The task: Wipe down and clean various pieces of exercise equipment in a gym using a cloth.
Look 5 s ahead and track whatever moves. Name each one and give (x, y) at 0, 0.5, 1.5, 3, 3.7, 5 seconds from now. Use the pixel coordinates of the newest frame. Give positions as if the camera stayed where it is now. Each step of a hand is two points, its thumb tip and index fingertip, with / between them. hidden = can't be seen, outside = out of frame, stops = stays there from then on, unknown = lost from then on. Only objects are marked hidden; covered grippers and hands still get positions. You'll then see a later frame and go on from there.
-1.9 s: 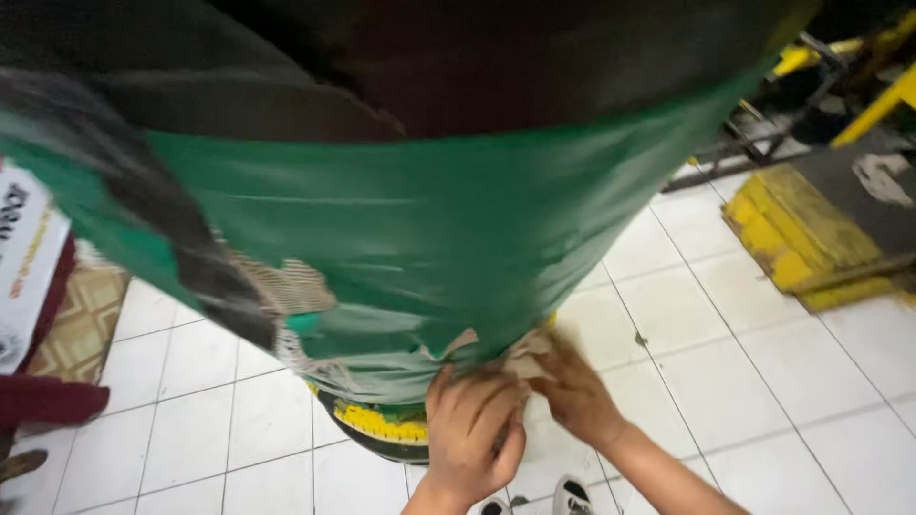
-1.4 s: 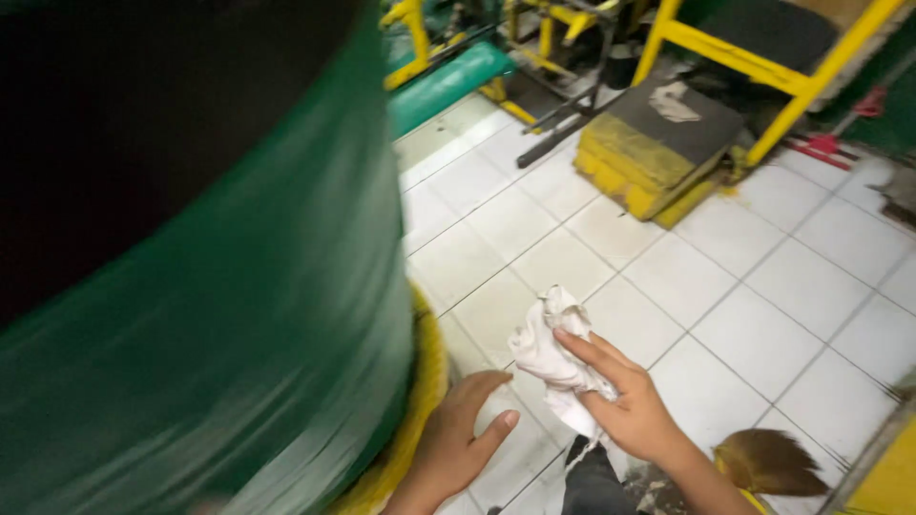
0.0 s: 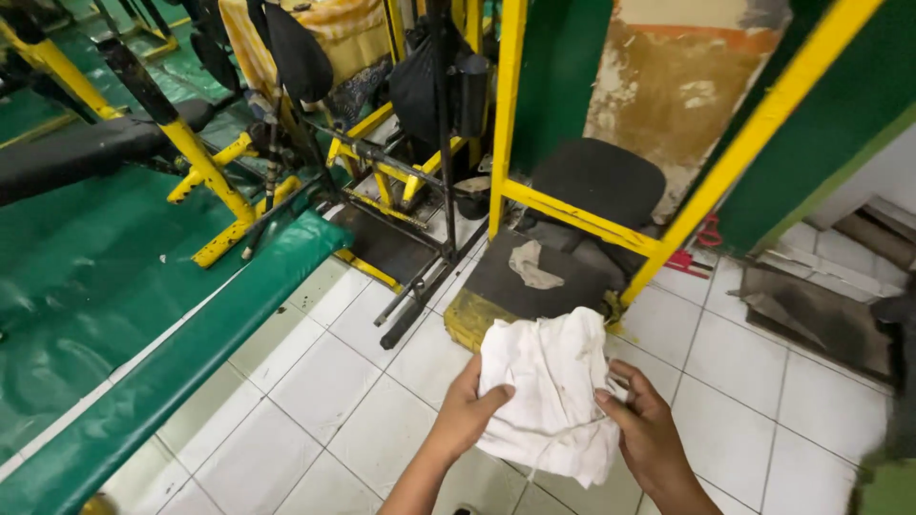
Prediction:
white cleaning cloth: (550, 393) (554, 247) outside outside outside outside
left hand: (509, 389)/(510, 358) (531, 228)/(553, 232) outside outside outside outside
right hand: (602, 398)/(604, 371) (566, 271)/(569, 251) outside outside outside outside

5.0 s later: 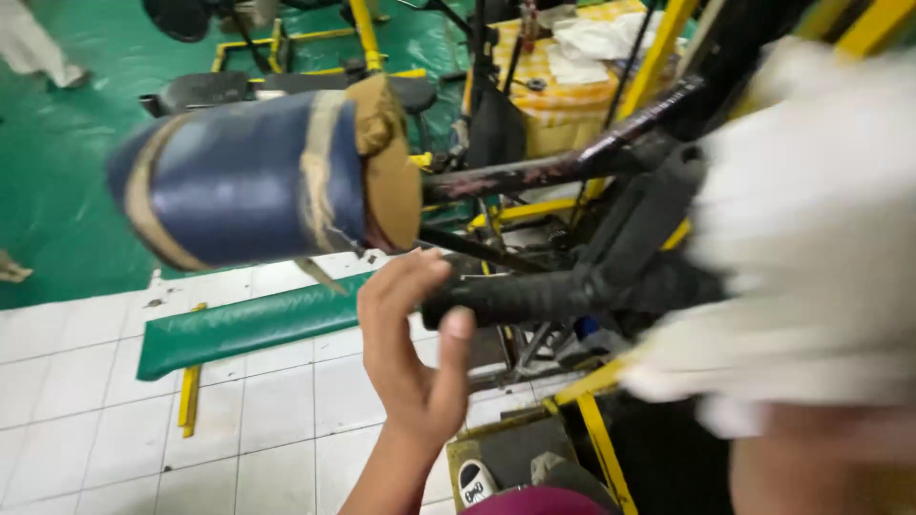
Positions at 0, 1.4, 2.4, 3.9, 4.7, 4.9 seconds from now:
white cleaning cloth: (801, 243) (506, 315) (359, 179) (344, 164) (551, 300) (561, 313)
left hand: (459, 310)/(437, 269) (470, 334)/(434, 272) (210, 147)/(161, 104) (210, 197)/(195, 145) (494, 355)/(474, 297) (509, 370)/(475, 315)
right hand: (690, 297)/(757, 262) (443, 299)/(467, 268) (332, 246)/(295, 162) (289, 194)/(237, 136) (549, 368)/(490, 330) (543, 357)/(506, 334)

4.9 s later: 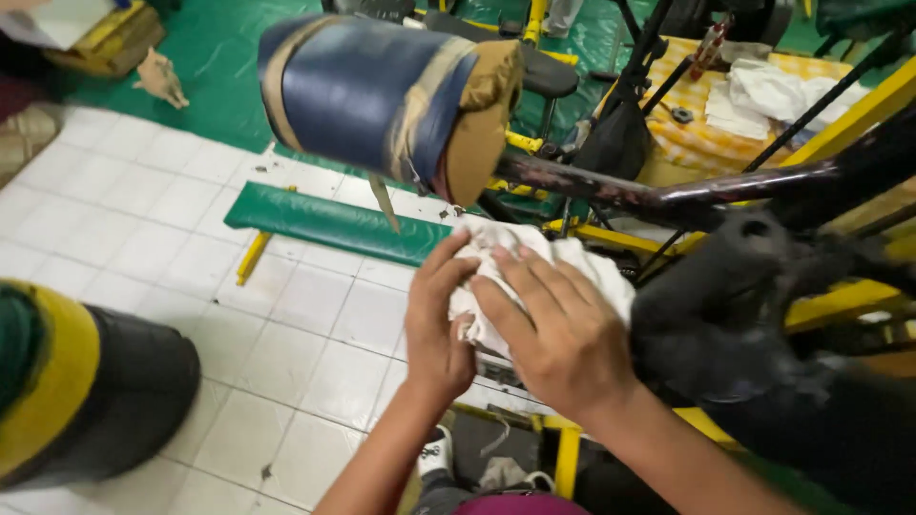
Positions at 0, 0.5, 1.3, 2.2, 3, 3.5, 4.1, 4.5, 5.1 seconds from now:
white cleaning cloth: (537, 286) (532, 416) (511, 410) (476, 364) (662, 309) (686, 339) (695, 336) (686, 315) (677, 315)
left hand: (470, 308)/(470, 258) (450, 370)/(452, 326) (466, 406)/(477, 354) (409, 327)/(382, 280) (675, 324)/(663, 234) (602, 273)/(645, 216) (627, 276)/(651, 233) (635, 276)/(657, 228) (615, 263)/(643, 228)
right hand: (505, 315)/(482, 279) (557, 351)/(519, 355) (563, 390)/(544, 355) (499, 386)/(471, 337) (618, 342)/(636, 294) (619, 385)/(643, 339) (658, 374)/(677, 333) (663, 364)/(676, 343) (646, 350)/(660, 324)

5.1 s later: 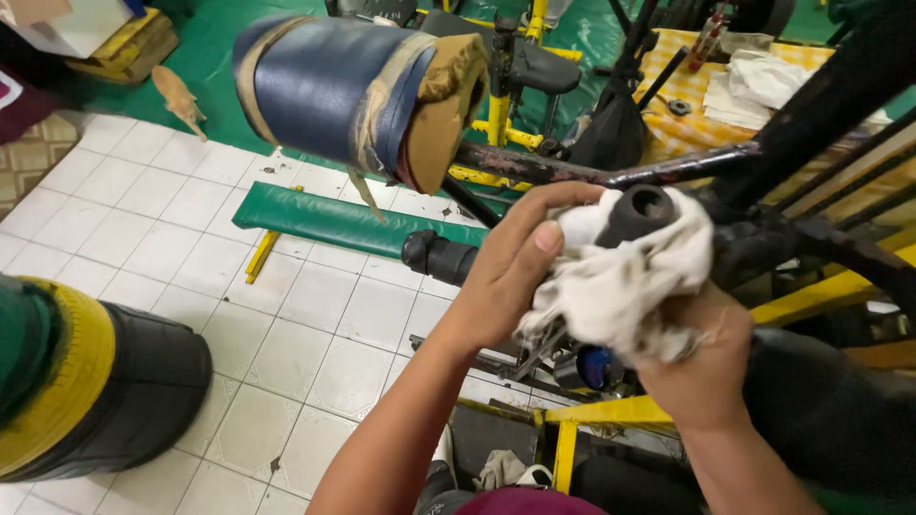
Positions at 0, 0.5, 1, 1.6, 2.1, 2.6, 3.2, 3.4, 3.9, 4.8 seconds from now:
white cleaning cloth: (623, 279) (715, 305) outside outside (831, 232) (826, 203) (837, 236) (889, 317) outside hidden
left hand: (553, 226)/(590, 197) (694, 459)/(711, 375) outside (835, 371)/(853, 275) (747, 298)/(734, 278) (755, 288)/(752, 271) (783, 299)/(793, 223) (816, 364)/(853, 284) (862, 459)/outside outside
right hand: (601, 317)/(613, 292) (690, 358)/(716, 326) (900, 510)/outside outside (818, 284)/(782, 248) (813, 261)/(780, 216) (851, 285)/(809, 241) (892, 384)/(842, 335) (873, 431)/outside unknown

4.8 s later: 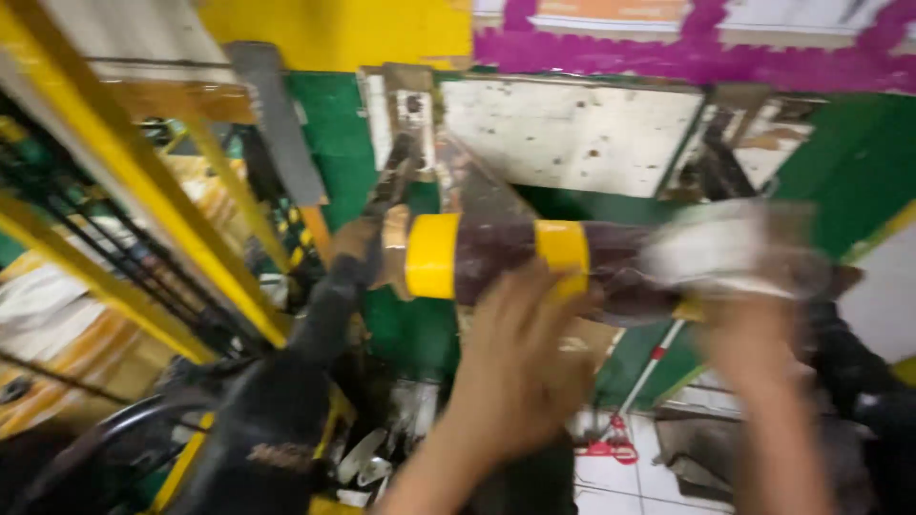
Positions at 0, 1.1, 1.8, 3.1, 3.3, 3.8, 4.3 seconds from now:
white cleaning cloth: (723, 255) (695, 249) (642, 315) outside outside outside outside
left hand: (586, 366)/(589, 295) (483, 171)/(479, 177) (533, 233)/(528, 217) outside outside outside outside
right hand: (706, 301)/(744, 245) (673, 277)/(700, 241) (602, 343)/(606, 307) outside outside outside outside

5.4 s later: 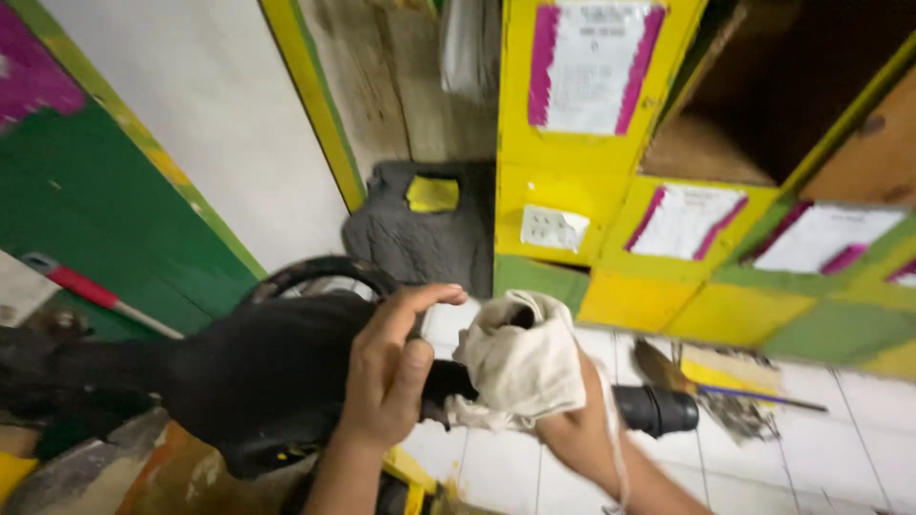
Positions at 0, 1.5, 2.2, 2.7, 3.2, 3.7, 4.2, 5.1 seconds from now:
white cleaning cloth: (522, 358) (283, 333) (245, 301) (373, 297) (368, 374) (195, 457) (309, 402) (342, 385)
left hand: (425, 342)/(451, 292) (97, 370)/(96, 338) (136, 300)/(130, 284) (145, 297)/(142, 279) (162, 299)/(163, 287) (152, 308)/(159, 305) (142, 457)/(170, 358) (139, 307)/(155, 291)
right hand: (545, 413)/(546, 358) (277, 357)/(266, 279) (212, 323)/(221, 296) (307, 381)/(309, 340) (330, 498)/(319, 414) outside/(124, 492) (404, 381)/(429, 335) (286, 379)/(300, 296)

